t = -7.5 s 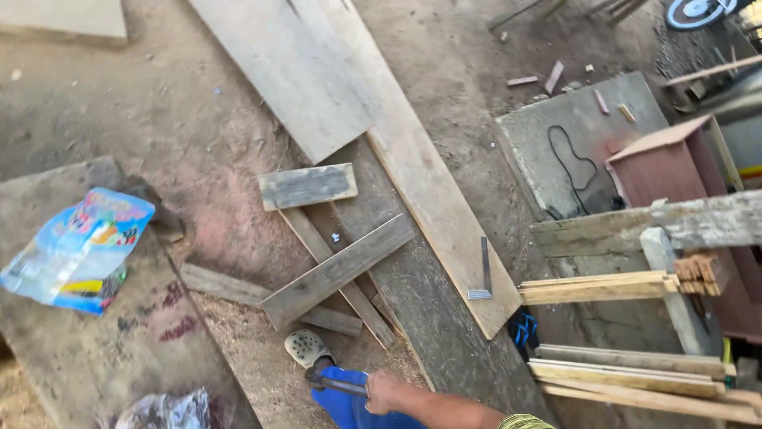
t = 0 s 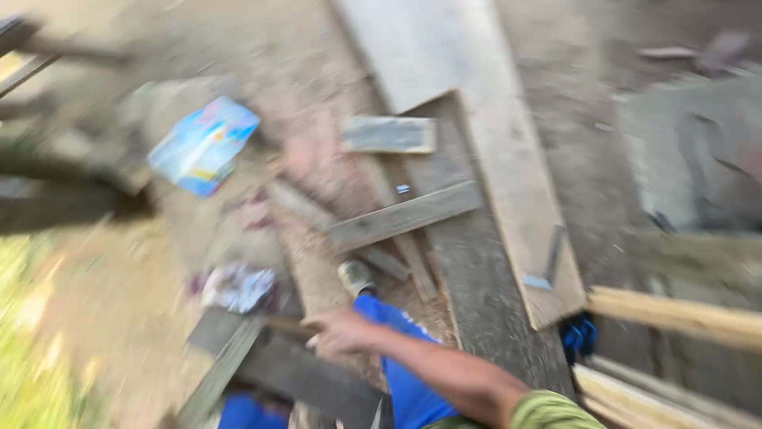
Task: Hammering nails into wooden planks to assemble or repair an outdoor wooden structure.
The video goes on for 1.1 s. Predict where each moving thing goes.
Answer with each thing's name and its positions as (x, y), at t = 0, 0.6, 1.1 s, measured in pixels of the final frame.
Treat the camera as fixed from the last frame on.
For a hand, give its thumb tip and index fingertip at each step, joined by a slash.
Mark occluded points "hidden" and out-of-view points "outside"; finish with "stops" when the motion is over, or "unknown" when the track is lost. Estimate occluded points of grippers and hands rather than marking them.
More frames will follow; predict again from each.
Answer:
claw hammer: (289, 325) (323, 285) (228, 256)
right hand: (313, 349)/(301, 329) (355, 300)/(350, 288) (276, 260)/(278, 255)

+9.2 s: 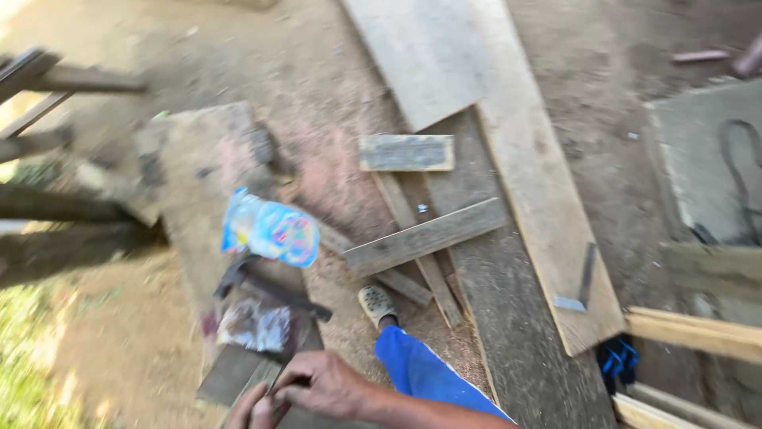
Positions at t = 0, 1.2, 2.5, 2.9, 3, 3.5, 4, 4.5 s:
claw hammer: (272, 290) (272, 290) (272, 290) (249, 281) (241, 281) (249, 279) (239, 299) (283, 328)
right hand: (283, 396)/(278, 391) (323, 296)/(320, 294) (318, 296)/(317, 286) (269, 301)/(269, 279) (265, 303)/(263, 280) (263, 292)/(263, 274) (253, 315)/(251, 295) (305, 345)/(299, 322)

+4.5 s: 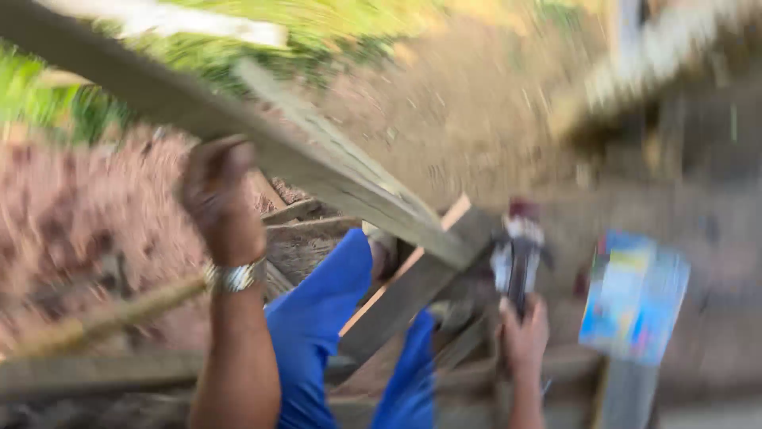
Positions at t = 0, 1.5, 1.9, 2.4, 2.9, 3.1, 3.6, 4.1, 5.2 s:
claw hammer: (520, 274) (477, 275) (478, 274) (481, 274) (483, 266) (484, 274) (490, 280) (479, 279) (467, 274)
left hand: (237, 153)/(230, 150) (243, 184)/(237, 178) (245, 184)/(238, 179) (244, 186)/(237, 180) (234, 180)/(226, 177) (231, 180)/(222, 174) (230, 181)/(222, 177) (245, 183)/(239, 179) (238, 181)/(231, 177)
right hand: (503, 298)/(521, 290) (488, 297)/(505, 267) (487, 295)/(500, 262) (489, 294)/(504, 264) (486, 286)/(503, 257) (487, 294)/(505, 265) (492, 299)/(511, 273) (486, 300)/(506, 270) (473, 291)/(489, 262)

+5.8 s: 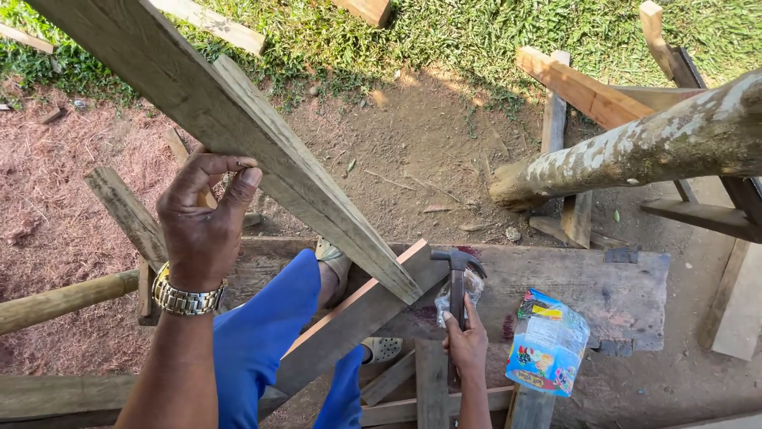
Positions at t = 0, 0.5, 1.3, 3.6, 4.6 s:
claw hammer: (457, 296) (439, 296) (458, 303) (420, 314) (447, 303)
left hand: (258, 175)/(250, 168) (254, 173)/(247, 167) (255, 189)/(248, 181) (406, 234)/(423, 222) (418, 222)/(419, 224)
right hand: (445, 315)/(466, 294) (432, 317)/(450, 290) (454, 324)/(467, 299) (405, 321)/(412, 325) (427, 322)/(445, 312)

